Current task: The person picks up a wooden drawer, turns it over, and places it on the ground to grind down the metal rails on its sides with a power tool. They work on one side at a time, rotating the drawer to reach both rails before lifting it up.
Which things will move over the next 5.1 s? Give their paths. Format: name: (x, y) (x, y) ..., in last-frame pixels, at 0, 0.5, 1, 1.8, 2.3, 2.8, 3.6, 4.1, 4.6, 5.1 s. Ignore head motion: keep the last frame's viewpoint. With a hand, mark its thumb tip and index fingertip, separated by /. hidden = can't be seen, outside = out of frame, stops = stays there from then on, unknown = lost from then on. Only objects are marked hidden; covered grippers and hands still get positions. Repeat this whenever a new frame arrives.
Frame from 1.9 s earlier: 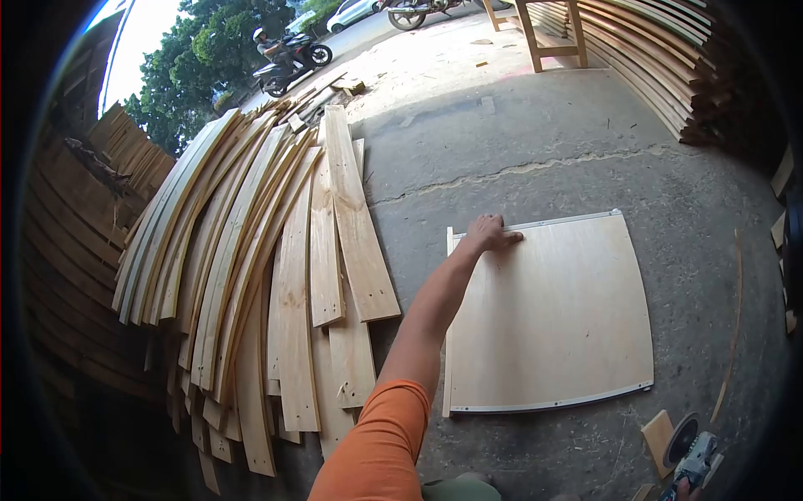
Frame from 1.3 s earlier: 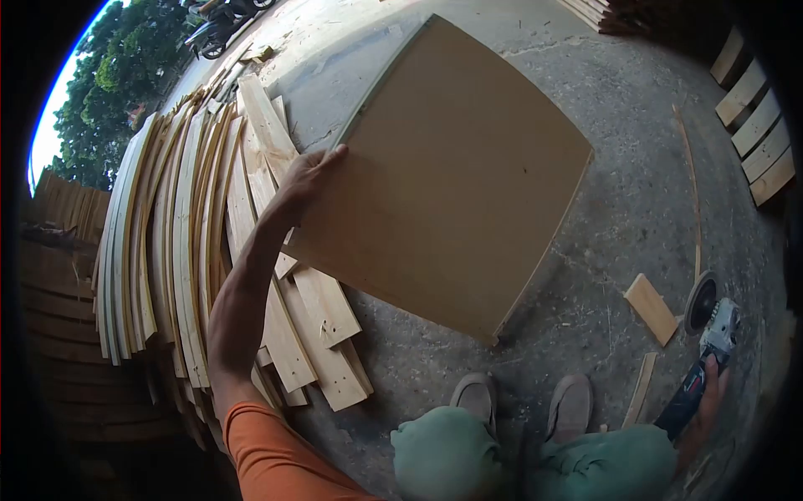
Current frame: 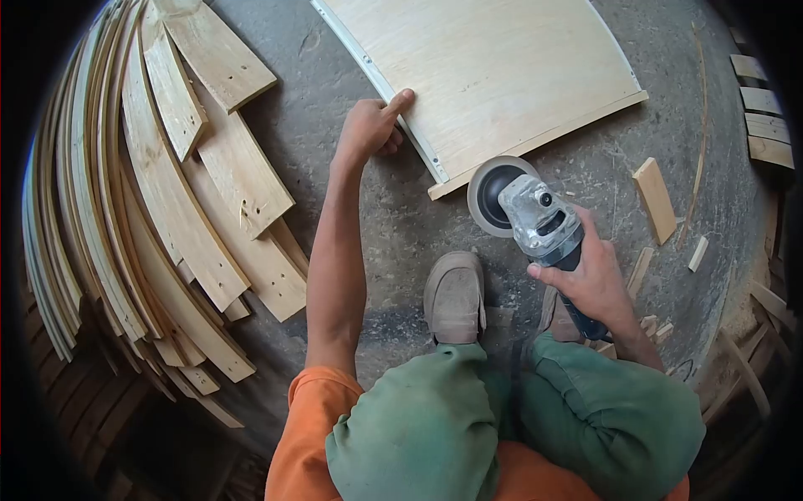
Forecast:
wooden drawer with metal rails: (483, 56) (483, 61) (488, 65) (497, 68) (497, 69) (498, 70) (491, 69) (494, 72) stops
angle grinder: (545, 228) (534, 230) (518, 252) (519, 262) (528, 257) (533, 257) (515, 261) (522, 257) (522, 257) (547, 241)
left hand: (409, 93)/(398, 126) (402, 93)/(412, 110) (410, 95)/(421, 111) (416, 94)/(428, 109) stops
right hand: (534, 267)/(565, 206) (523, 270)/(558, 210) (512, 295)/(544, 229) (514, 308)/(545, 238) (521, 303)/(555, 236) (526, 301)/(561, 235) (517, 307)/(545, 236) (521, 303)/(550, 234) (523, 303)/(551, 232) (544, 283)/(574, 218)

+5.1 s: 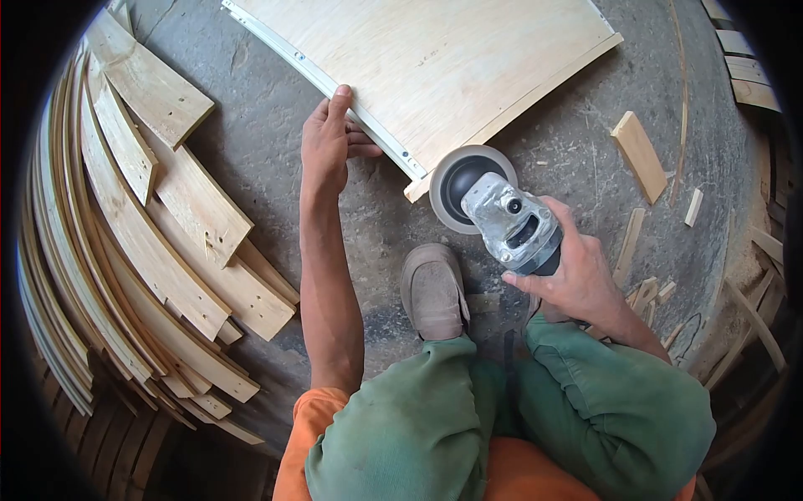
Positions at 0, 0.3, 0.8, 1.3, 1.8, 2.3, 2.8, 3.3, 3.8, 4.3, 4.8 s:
angle grinder: (513, 227) (513, 223) (519, 207) (539, 180) (515, 194) (598, 124) (613, 114) (592, 136) (632, 102) (636, 113) (611, 131)
left hand: (343, 88)/(362, 100) (344, 87)/(361, 101) (350, 89)/(364, 103) (351, 87)/(364, 102) (350, 90)/(364, 104) (348, 91)/(357, 103) (345, 94)/(346, 101) (341, 96)/(340, 102) (339, 95)/(341, 101) (308, 118)/(313, 122) unknown
right hand: (516, 275)/(543, 196) (514, 270)/(543, 191) (524, 254)/(552, 179) (539, 228)/(567, 156) (524, 244)/(548, 167) (591, 164)/(615, 121) (607, 150)/(627, 113) (594, 176)/(613, 126) (624, 135)/(641, 105) (632, 144)/(649, 113) (613, 167)/(630, 127)

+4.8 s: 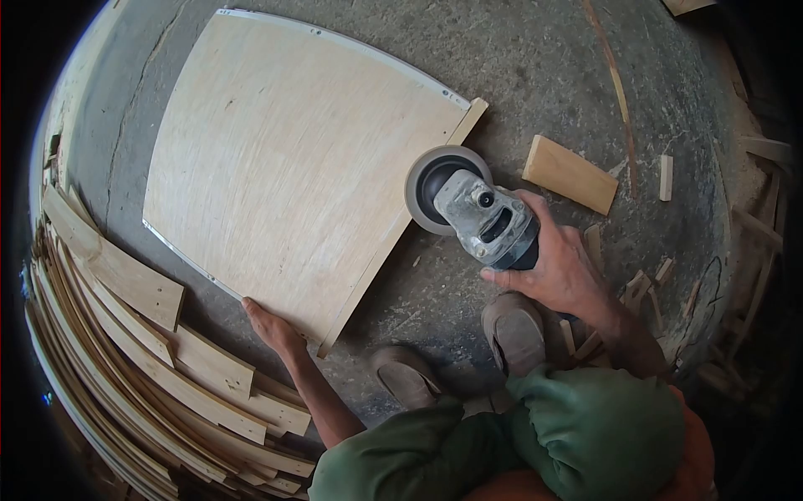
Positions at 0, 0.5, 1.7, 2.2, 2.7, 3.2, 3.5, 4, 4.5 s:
angle grinder: (487, 220) (503, 213) (518, 202) (537, 176) (549, 161) (557, 153) (556, 153) (568, 148) (562, 151)
right hand: (491, 273)/(518, 192) (506, 266)/(529, 188) (518, 251)/(545, 180) (532, 226)/(559, 161) (540, 210)/(566, 149) (548, 198)/(573, 143) (547, 197)/(575, 140) (557, 194)/(579, 142) (550, 198)/(574, 143)

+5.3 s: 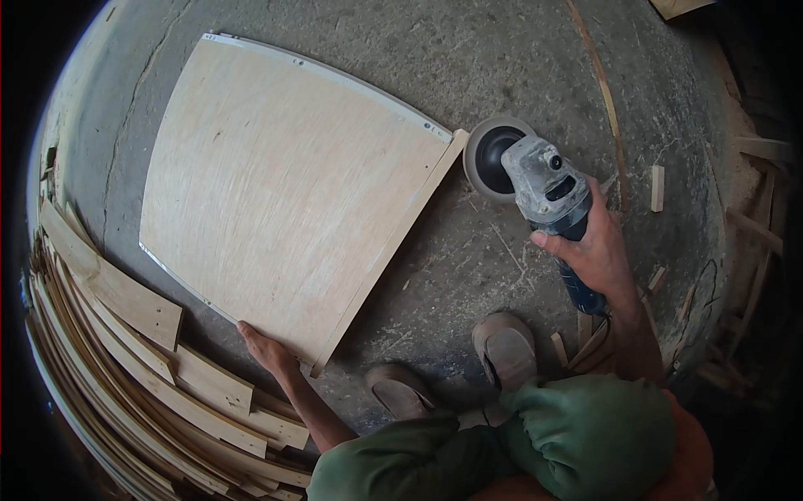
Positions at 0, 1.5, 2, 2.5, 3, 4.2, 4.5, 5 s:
wooden drawer with metal rails: (285, 198) (280, 203) (191, 226) (138, 152) (137, 166) (77, 171) (89, 195) (120, 180)
angle grinder: (550, 185) (623, 183) (659, 274) (661, 281) (653, 267) (663, 270) (667, 272) (671, 267)
left hand: (239, 324)/(247, 313) (237, 329)/(232, 322) (105, 381)/(85, 343) (109, 329)/(102, 314) (115, 339)/(111, 334) (87, 350)/(81, 337) (125, 414)/(89, 371) unknown
right hand: (536, 236)/(566, 175) (617, 216)/(626, 170) (656, 303)/(659, 255) (662, 313)/(659, 266) (654, 297)/(653, 255) (668, 300)/(660, 264) (670, 302)/(662, 264) (674, 299)/(668, 262)

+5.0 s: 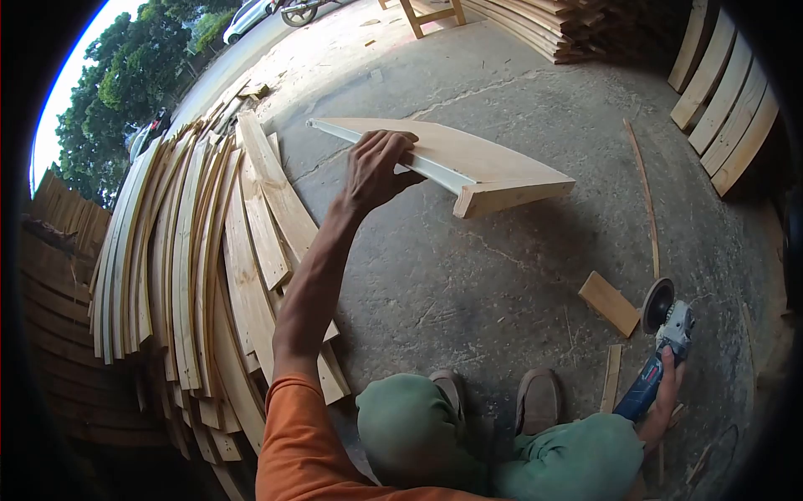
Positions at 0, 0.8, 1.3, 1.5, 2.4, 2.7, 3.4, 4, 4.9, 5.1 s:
wooden drawer with metal rails: (458, 157) (481, 131) (456, 214) (449, 242) (481, 234) (483, 232) (485, 259) (493, 235) (417, 201) (416, 211)
angle grinder: (670, 336) (695, 347) (693, 354) (678, 340) (634, 325) (599, 322) (604, 321) (622, 341) (598, 311) (574, 290)
left hand: (421, 169)/(408, 147) (306, 101)/(321, 120) (359, 236)/(372, 246) (372, 263)/(384, 279) (398, 243)/(386, 247) (420, 208)/(403, 211) (453, 201)/(441, 179) (473, 158)/(459, 148) (339, 285)/(322, 286) (355, 304)/(343, 301)
right hand: (668, 349)/(671, 343) (696, 356)/(696, 355) (694, 362)/(688, 367) (679, 351)/(675, 358) (637, 335)/(638, 338) (597, 339)/(610, 329) (598, 340)/(610, 330) (618, 358)/(628, 350) (585, 332)/(609, 304) (564, 311)/(588, 288)

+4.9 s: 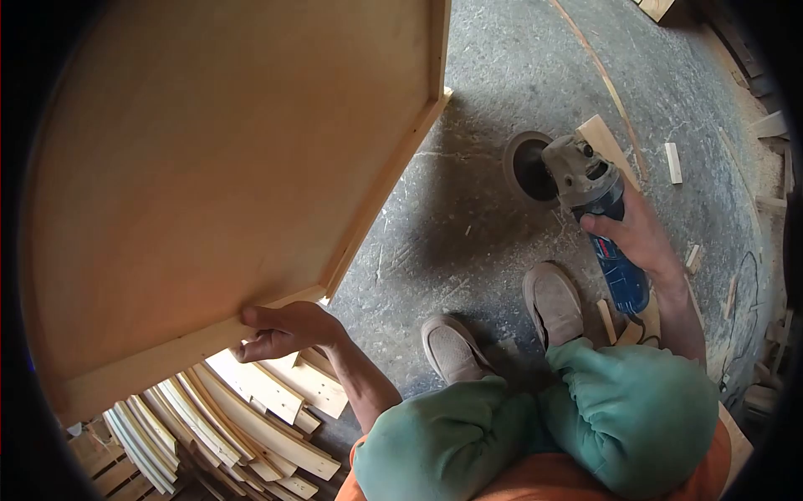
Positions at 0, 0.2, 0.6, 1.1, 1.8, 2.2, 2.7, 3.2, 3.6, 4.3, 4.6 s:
wooden drawer with metal rails: (232, 169) (272, 171) (277, 194) (282, 204) (289, 213) (292, 221) (291, 224) (293, 222) (292, 225) stops
angle grinder: (586, 183) (541, 166) (503, 164) (481, 160) (487, 160) (485, 158) (483, 157) stops
left hand: (242, 318)/(236, 322) (281, 319)/(274, 316) (297, 321)/(292, 320) (299, 324)/(291, 322) (299, 324)/(290, 320) (300, 325)/(289, 321) (301, 323)/(287, 320) stops
right hand: (583, 219)/(595, 168) (541, 199)/(557, 156) (500, 192)/(519, 158) (479, 189)/(503, 144) (482, 191)/(511, 144) (480, 192)/(504, 146) (476, 190)/(504, 147) stops

